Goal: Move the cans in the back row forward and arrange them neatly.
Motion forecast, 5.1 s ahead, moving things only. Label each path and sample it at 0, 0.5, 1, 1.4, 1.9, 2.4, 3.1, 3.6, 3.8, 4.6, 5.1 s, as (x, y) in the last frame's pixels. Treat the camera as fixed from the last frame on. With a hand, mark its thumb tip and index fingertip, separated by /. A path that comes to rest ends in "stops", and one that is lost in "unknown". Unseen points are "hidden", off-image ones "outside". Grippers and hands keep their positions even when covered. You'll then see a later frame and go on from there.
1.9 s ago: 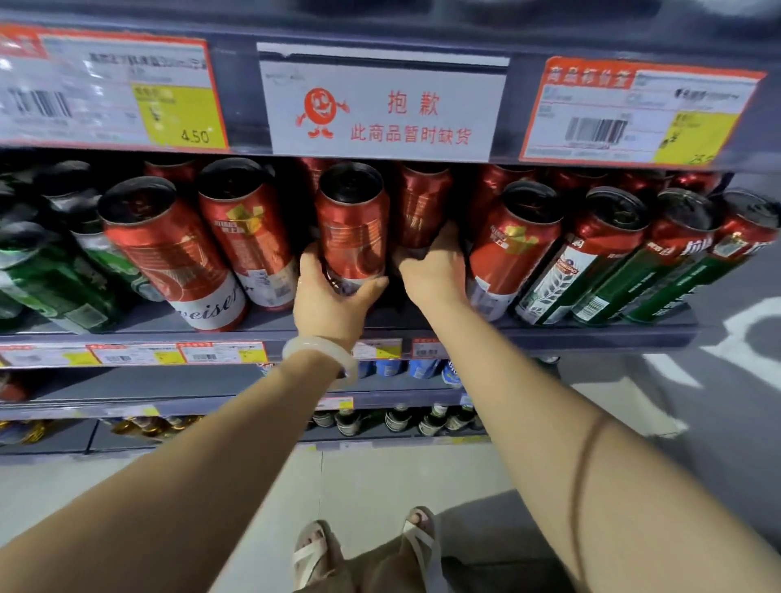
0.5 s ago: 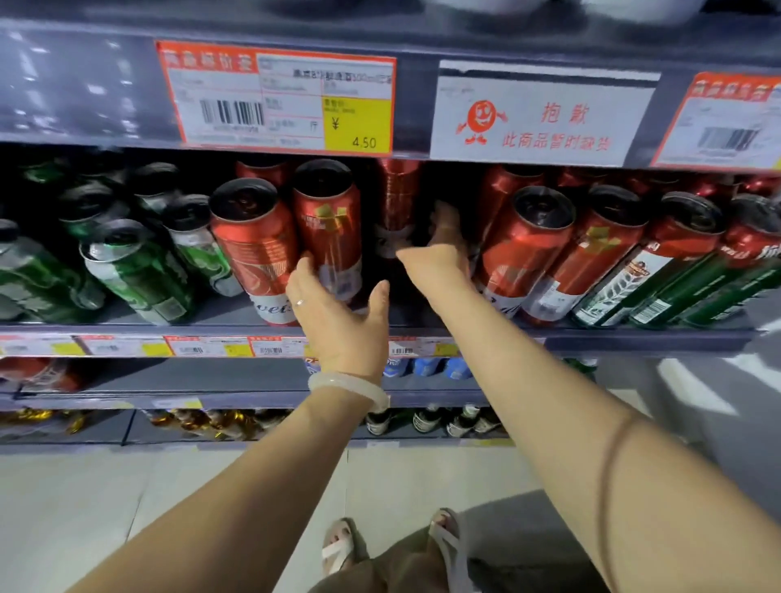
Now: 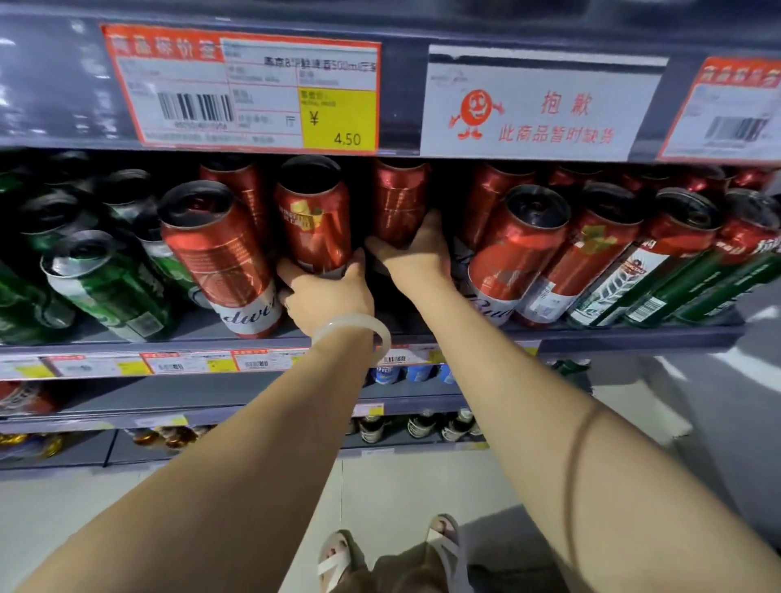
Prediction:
red Budweiser can: (221, 258) (221, 258) (221, 258) (221, 258) (227, 245) (205, 254) (310, 235) (373, 245) (382, 244) (375, 251) (374, 254)
red Budweiser can with gold mark: (315, 218) (383, 233) (442, 244) (422, 246) (422, 246) (422, 246) (422, 246) (422, 246) (422, 246) (444, 252) (446, 253)
red Budweiser can: (239, 190) (239, 190) (239, 190) (239, 190) (244, 191) (259, 221) (356, 213) (357, 179) stops
red Budweiser can: (399, 203) (424, 212) (352, 191) stops
left hand: (356, 249)/(282, 258) (408, 286)/(372, 274) (464, 305)/(423, 269) (265, 304)/(207, 294) (265, 298)/(217, 268) (253, 303)/(202, 276) (332, 292)/(292, 257) (390, 304)/(328, 246) (405, 305)/(357, 254) (383, 298)/(344, 260) (370, 326)/(332, 279)
right hand: (366, 235)/(411, 216) (412, 318)/(421, 281) (450, 329)/(444, 314) (303, 273)/(318, 250) (251, 241)/(259, 190) (246, 255)/(276, 200) (356, 271)/(382, 237) (394, 324)/(414, 317) (410, 315)/(441, 316) (424, 294)/(466, 288) (435, 316)/(458, 312)

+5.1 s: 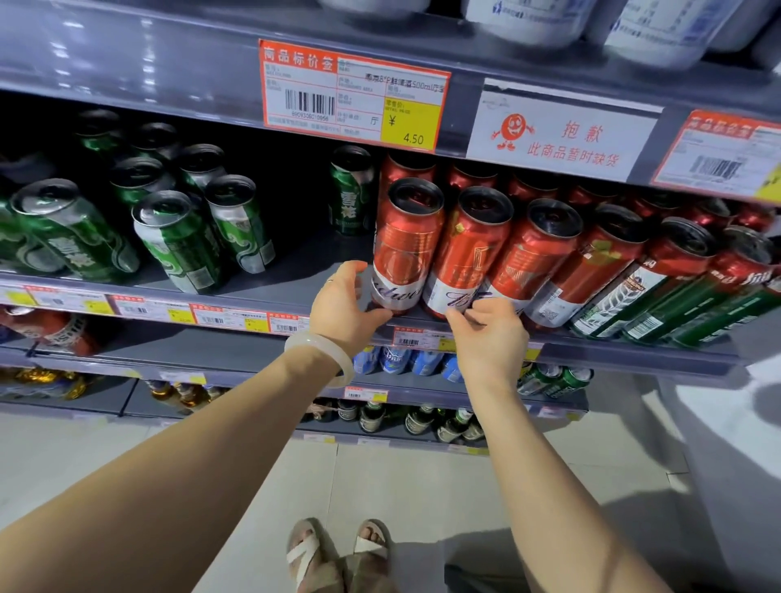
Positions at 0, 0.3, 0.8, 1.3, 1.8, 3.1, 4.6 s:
red Budweiser can: (405, 245) (406, 245) (404, 246) (404, 248) (404, 247) (405, 252) (416, 290)
left hand: (393, 306)/(365, 262) (396, 283)/(362, 230) (444, 223)/(414, 175) (428, 223)/(411, 175) (427, 219)/(411, 172) (425, 223)/(420, 174) (508, 248)/(487, 191)
right hand: (452, 306)/(472, 306) (499, 303)/(506, 293) (445, 228)/(492, 181) (456, 234)/(481, 176) (457, 246)/(471, 175) (463, 234)/(475, 180) (595, 254)/(617, 258)

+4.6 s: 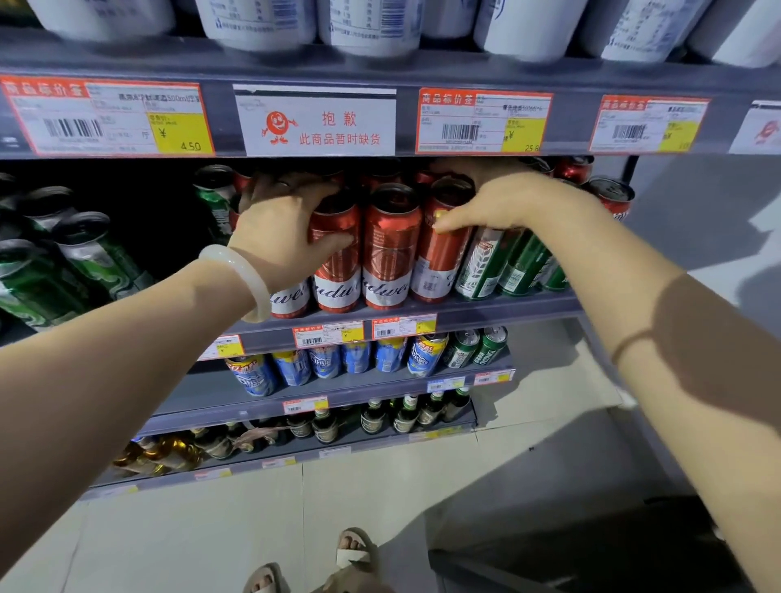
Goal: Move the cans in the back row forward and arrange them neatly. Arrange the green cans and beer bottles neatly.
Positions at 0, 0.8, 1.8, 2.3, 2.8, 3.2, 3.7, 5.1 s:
red Budweiser can: (283, 287) (283, 287) (270, 252) (265, 238) stops
red Budweiser can with gold mark: (336, 251) (276, 238) stops
green beer can: (216, 198) (216, 198) (216, 198) (216, 198) (216, 198) (211, 200) (229, 196) (183, 256)
green beer can: (100, 254) (100, 254) (100, 254) (100, 254) (100, 254) (100, 254) (93, 258) (6, 256)
left hand: (354, 232)/(333, 185) (395, 221)/(392, 183) (279, 221)/(248, 170) (129, 328)/(127, 305) (14, 307)/(12, 272) (116, 268)/(77, 180) (113, 266)/(87, 183) (64, 255)/(60, 201)
right hand: (433, 223)/(462, 224) (436, 218)/(448, 178) (354, 200)/(369, 163) (145, 310)/(145, 276) (153, 270)/(186, 243) (170, 225)/(235, 191) (196, 211)/(253, 196) (153, 298)/(175, 285)

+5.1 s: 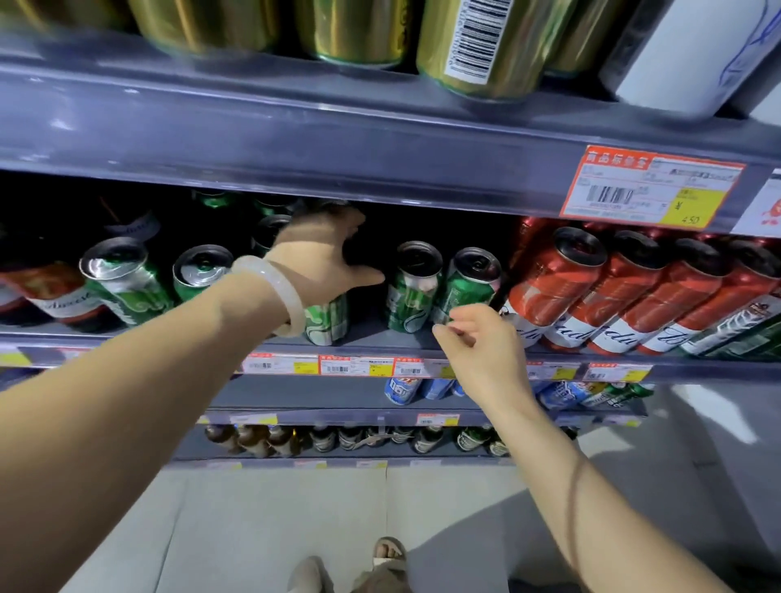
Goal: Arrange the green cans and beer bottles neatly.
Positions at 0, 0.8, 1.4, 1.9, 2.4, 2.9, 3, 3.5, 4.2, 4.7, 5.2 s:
green beer can: (467, 285) (463, 310) (457, 305) (478, 261) stops
green beer can: (323, 314) (360, 301) (361, 294) (349, 261) stops
green beer can: (203, 271) (203, 271) (203, 271) (229, 301) (231, 295) (374, 317) (387, 312) (399, 298) (382, 300) (384, 301) (372, 320)
green beer can: (273, 232) (273, 232) (273, 232) (273, 232) (272, 261) (450, 330) (458, 326) (451, 303) (444, 304) (443, 304) (411, 334)
left hand: (384, 274)/(368, 218) (384, 306)/(382, 230) (387, 301)/(384, 228) (246, 307)/(202, 252) (240, 308)/(213, 249) (389, 336)/(368, 272) (404, 329)/(380, 270) (419, 311)/(382, 261) (401, 322)/(319, 234) (397, 333)/(322, 237) (160, 301)/(98, 257)
right hand: (437, 322)/(446, 310) (414, 309)/(426, 250) (420, 307)/(432, 247) (284, 275)/(292, 206) (271, 284)/(276, 213) (426, 346)/(467, 282) (435, 340)/(476, 279) (429, 313)/(470, 267) (425, 329)/(494, 246) (429, 340)/(480, 251) (292, 286)/(305, 236)

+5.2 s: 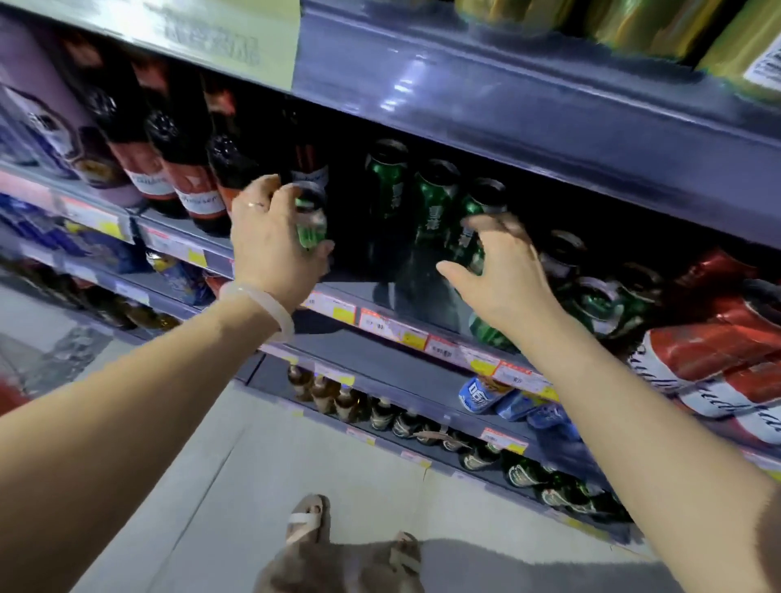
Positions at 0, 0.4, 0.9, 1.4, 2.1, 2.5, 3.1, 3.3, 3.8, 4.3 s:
green beer can: (307, 220) (312, 222) (326, 225) (384, 248) (434, 266) stops
green beer can: (481, 214) (464, 225) (424, 236) (437, 233) (412, 236) stops
green beer can: (434, 204) (434, 204) (434, 204) (434, 204) (434, 204) (434, 204) (412, 208) (398, 220) (398, 220) (398, 203)
green beer can: (386, 181) (386, 181) (386, 181) (386, 181) (386, 181) (378, 168) (373, 185) (353, 211) (360, 247) (416, 260)
left hand: (327, 243)/(294, 194) (329, 233)/(304, 193) (351, 237)/(340, 212) (410, 268)/(404, 224) (422, 278)/(403, 223) (393, 189)/(366, 120) (380, 202)/(363, 146) (362, 223)/(341, 168) (358, 276)/(346, 211) (414, 282)/(400, 221)
right hand: (441, 261)/(463, 219) (445, 211)/(493, 191) (411, 243)/(439, 199) (450, 248)/(466, 185) (462, 244)/(479, 230) (398, 207)/(435, 162) (389, 208)/(419, 172) (378, 222)/(402, 182) (391, 236)/(401, 193) (452, 224)/(463, 205)

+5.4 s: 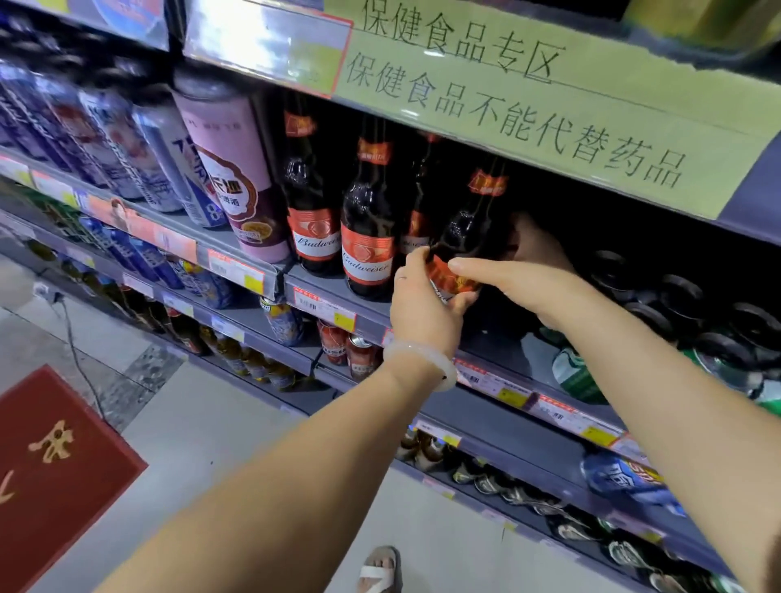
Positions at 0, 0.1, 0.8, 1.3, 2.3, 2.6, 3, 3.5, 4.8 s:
brown Budweiser bottle: (464, 242) (482, 240) (477, 251) (477, 252) (478, 254) (487, 258) (481, 260) (477, 259) (464, 269)
brown Budweiser bottle: (369, 226) (369, 226) (367, 214) (407, 230) (408, 241) stops
brown Budweiser bottle: (310, 202) (310, 202) (310, 202) (310, 202) (340, 217) (348, 216) (348, 219) (348, 220) (356, 232)
left hand: (470, 285)/(430, 243) (486, 287)/(452, 250) (396, 259)/(355, 228) (429, 280)/(390, 238) (366, 262)/(329, 214) (375, 263)/(338, 213) (383, 282)/(342, 231) (384, 282)/(343, 228) (620, 387)/(589, 339)
right hand: (440, 263)/(492, 213) (455, 266)/(503, 218) (453, 274)/(496, 218) (454, 272)/(504, 224) (446, 285)/(493, 241) (455, 305)/(476, 256) (445, 308)/(486, 275) (420, 295)/(462, 295) (639, 417)/(686, 425)

